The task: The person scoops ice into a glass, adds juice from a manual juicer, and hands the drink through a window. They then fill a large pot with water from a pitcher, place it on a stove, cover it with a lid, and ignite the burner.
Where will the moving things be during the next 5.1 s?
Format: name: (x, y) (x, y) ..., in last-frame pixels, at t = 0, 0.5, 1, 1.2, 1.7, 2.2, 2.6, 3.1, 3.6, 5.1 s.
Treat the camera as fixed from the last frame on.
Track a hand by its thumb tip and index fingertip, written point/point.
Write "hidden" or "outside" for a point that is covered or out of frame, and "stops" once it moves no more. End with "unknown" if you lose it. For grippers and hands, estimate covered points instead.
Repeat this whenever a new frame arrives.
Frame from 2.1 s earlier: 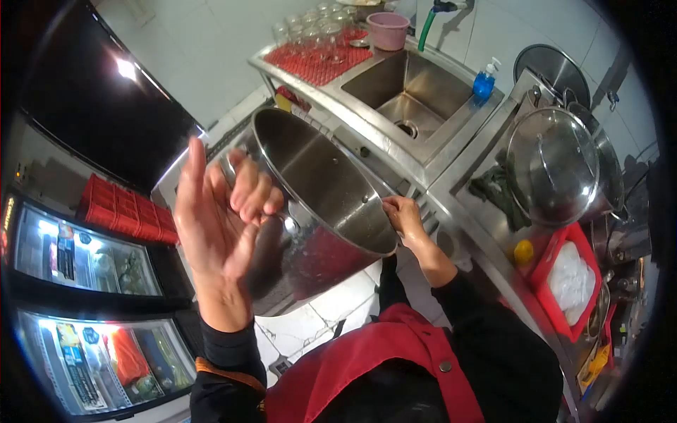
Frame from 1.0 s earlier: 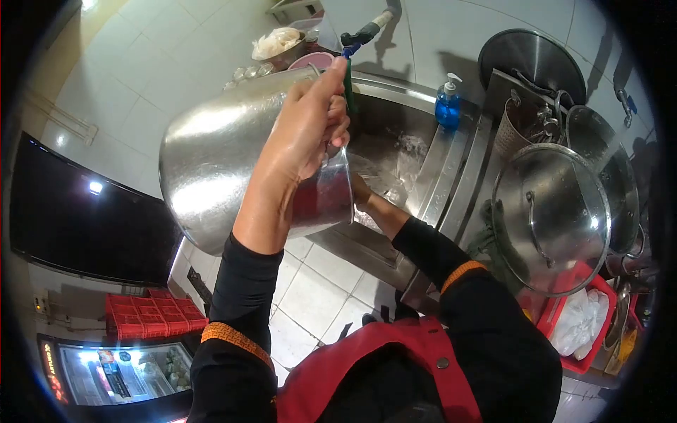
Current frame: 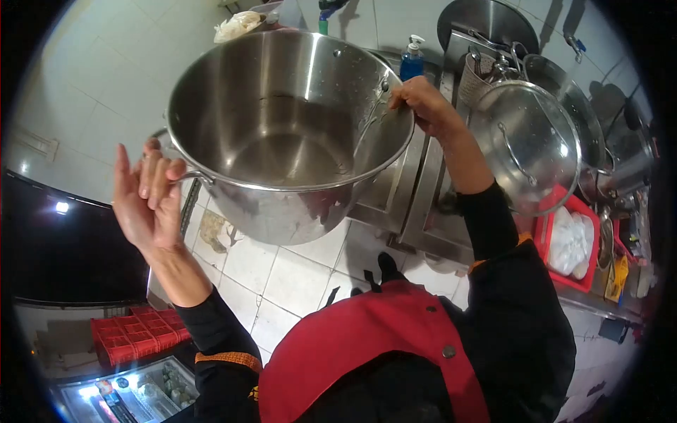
large stainless steel stockpot: (288, 137) (291, 205) (313, 194) (316, 178) (319, 176) (320, 180) (320, 180) (315, 171) stops
translucent plastic pitcher: (440, 264) (440, 264) (440, 264) (440, 264) (426, 256) (491, 361) (623, 311) (624, 131) (586, 109) (565, 126)
left hand: (121, 149)/(146, 147) (167, 216)/(182, 224) (187, 220)/(197, 228) (191, 217)/(203, 218) (191, 217)/(203, 219) (191, 214)/(201, 215) (188, 213)/(194, 224) (187, 214)/(196, 216) (187, 220)/(196, 220) (186, 214)/(196, 215)
right hand: (396, 95)/(395, 104) (407, 146)/(410, 152) (432, 228)/(431, 224) (446, 293)/(455, 290) (445, 264)/(448, 259) (509, 371)/(512, 365) unknown

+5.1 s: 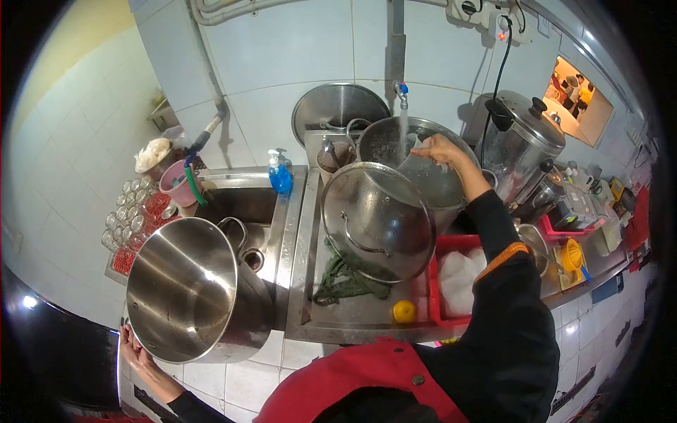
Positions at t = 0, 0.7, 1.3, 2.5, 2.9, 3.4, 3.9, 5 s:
large stainless steel stockpot: (197, 292) (196, 291) (196, 290) (175, 310) (179, 309) (190, 296) (193, 291) (196, 292)
translucent plastic pitcher: (421, 178) (446, 159) (455, 109) (211, 251) (184, 253) (275, 160) (450, 156) (418, 181)
right hand: (413, 153)/(424, 154) (479, 147)/(479, 150) (518, 88)/(509, 80) (161, 244)/(180, 220) (143, 276)/(137, 247) (178, 183)/(196, 137) (405, 147)/(420, 126) (403, 162)/(414, 154)

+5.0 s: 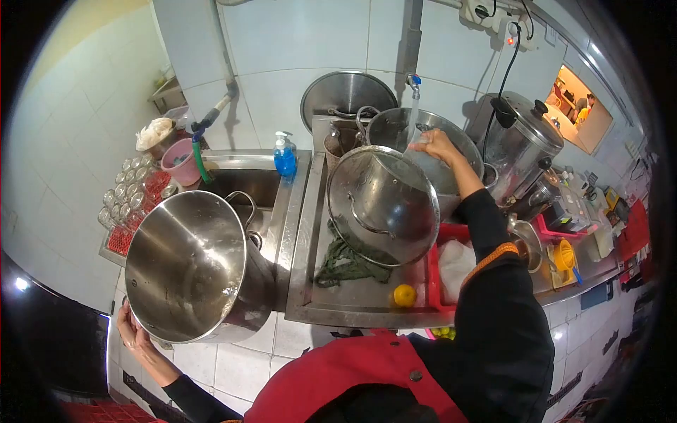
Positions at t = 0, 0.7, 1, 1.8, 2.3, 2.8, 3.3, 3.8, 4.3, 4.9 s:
large stainless steel stockpot: (197, 269) (196, 267) (196, 268) (196, 270) (193, 272) (185, 283) (178, 289) (191, 280) (191, 272) (194, 270)
translucent plastic pitcher: (423, 169) (423, 149) (438, 149) (447, 146) (458, 99) (287, 159) (176, 248) (139, 187) (441, 133) (415, 142)
right hand: (411, 149)/(421, 143) (448, 130)/(452, 137) (468, 138)/(470, 145) (484, 139)/(484, 147) (530, 88)/(525, 89) (301, 63)/(307, 64) (149, 236)/(154, 205) (139, 245)/(133, 219) (429, 101)/(443, 89) (423, 125)/(432, 116)

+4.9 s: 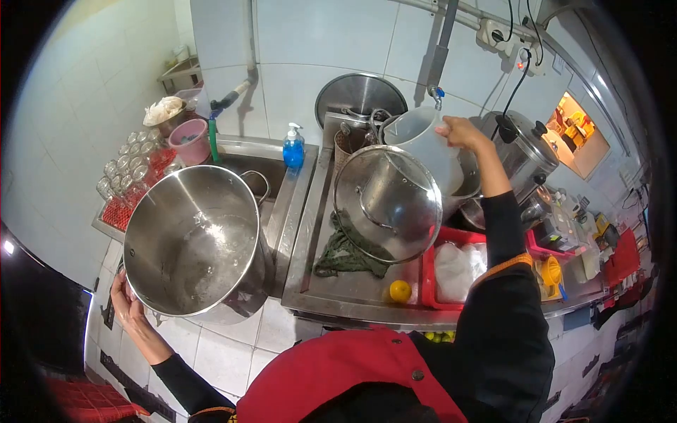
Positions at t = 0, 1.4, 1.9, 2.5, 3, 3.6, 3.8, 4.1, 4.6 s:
large stainless steel stockpot: (198, 244) (199, 243) (200, 243) (196, 254) (182, 265) (192, 256) (193, 251) stops
translucent plastic pitcher: (425, 146) (451, 158) (481, 130) (358, 135) (223, 200) (357, 164) (465, 149) (493, 144) (492, 147)
right hand: (435, 131)/(443, 124) (483, 140)/(481, 147) (533, 119)/(528, 129) (380, 53)/(397, 59) (179, 160)/(218, 124) (409, 43)/(432, 73) (476, 62)/(498, 79) (460, 110)/(473, 98) (491, 101)/(497, 90)

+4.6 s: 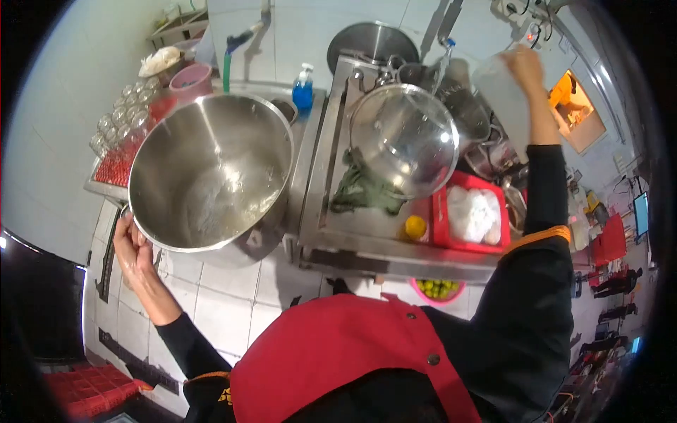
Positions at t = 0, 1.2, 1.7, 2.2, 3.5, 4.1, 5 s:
large stainless steel stockpot: (213, 180) (215, 182) (217, 182) (212, 178) (169, 220) (182, 205) (206, 193)
translucent plastic pitcher: (506, 97) (355, 267) hidden hidden hidden hidden hidden
glass pot lid with metal handle: (403, 142) (403, 142) (403, 142) (403, 142) (214, 162) (197, 173) (207, 167)
right hand: (507, 58)/(513, 50) (327, 287)/(330, 287) (319, 262)/(316, 257) (351, 187)/(357, 187) (169, 131)/(185, 114) (168, 136)/(177, 119) (256, 135)/(262, 127)

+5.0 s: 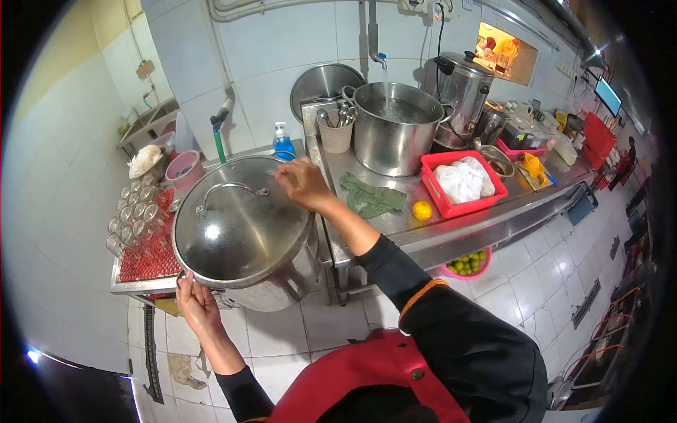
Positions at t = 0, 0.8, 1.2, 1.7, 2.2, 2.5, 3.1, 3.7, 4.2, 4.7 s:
large stainless steel stockpot: (252, 237) (250, 218) (245, 233) (267, 289) (477, 368) (555, 356) (608, 307) (629, 283) (639, 278) (643, 277)
glass pot lid with metal handle: (242, 220) (245, 210) (243, 226) (268, 285) (480, 364) (555, 352) (607, 307) (628, 283) (638, 279) (643, 278)
left hand: (187, 275)/(185, 288) (165, 279)/(179, 280) (162, 286)/(170, 294) (163, 276)/(167, 268) (383, 323)/(378, 331) (525, 307)/(519, 313) (603, 264)/(603, 263) (626, 253)/(626, 254) (636, 255)/(635, 254) (641, 256)/(641, 258)
right hand: (279, 177)/(280, 171) (282, 137)/(277, 153) (293, 153)/(290, 167) (393, 225)/(380, 235) (555, 339)/(546, 347) (592, 354)/(586, 357) (619, 334)/(618, 332) (635, 306)/(634, 307) unknown

